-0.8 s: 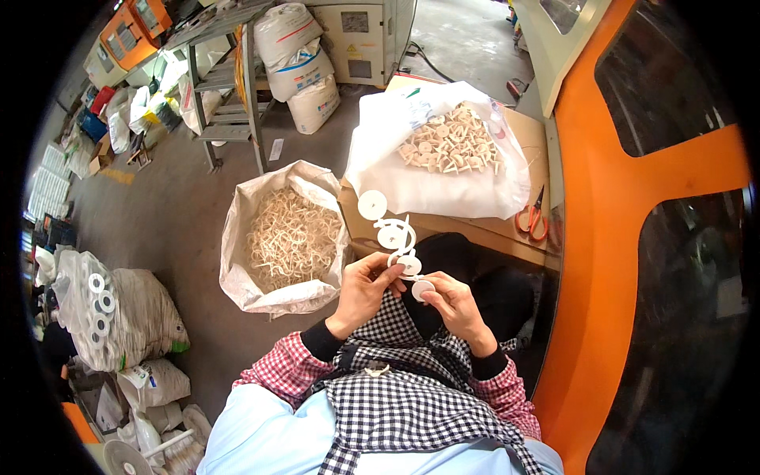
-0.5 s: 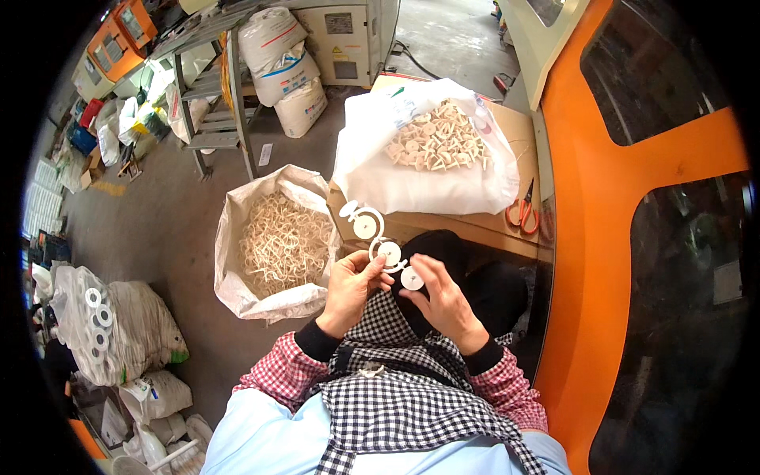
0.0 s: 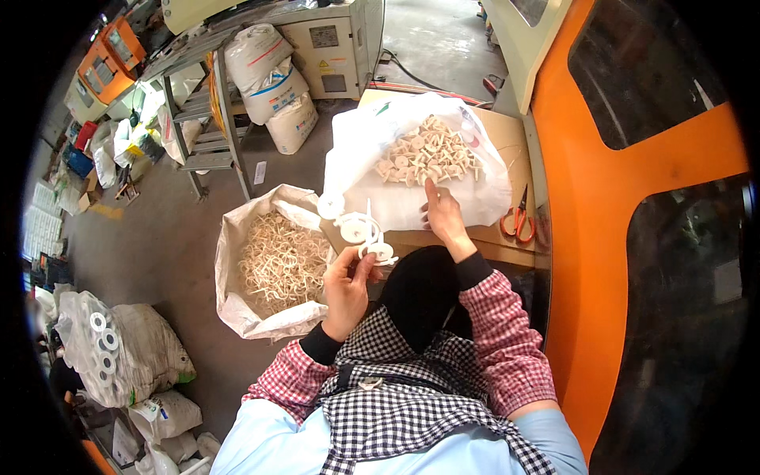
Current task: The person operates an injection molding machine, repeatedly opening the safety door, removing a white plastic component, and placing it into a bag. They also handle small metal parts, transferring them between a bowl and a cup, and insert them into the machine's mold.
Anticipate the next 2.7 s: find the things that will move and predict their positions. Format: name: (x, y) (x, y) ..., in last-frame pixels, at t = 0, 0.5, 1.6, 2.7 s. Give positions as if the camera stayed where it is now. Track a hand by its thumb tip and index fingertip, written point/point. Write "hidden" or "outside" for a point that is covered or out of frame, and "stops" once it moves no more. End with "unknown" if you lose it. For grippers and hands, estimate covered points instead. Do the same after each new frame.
white plastic runner with round parts: (367, 237) (389, 250) (396, 241) (413, 273)
white plastic disc part: (380, 252) (396, 273) hidden hidden
left hand: (372, 256)/(375, 256) (388, 270)/(390, 269) (387, 261)/(387, 257) (405, 284)/(410, 289)
right hand: (425, 190)/(420, 206) (403, 275)/(401, 257) (400, 245)/(392, 229) (426, 278)/(414, 257)

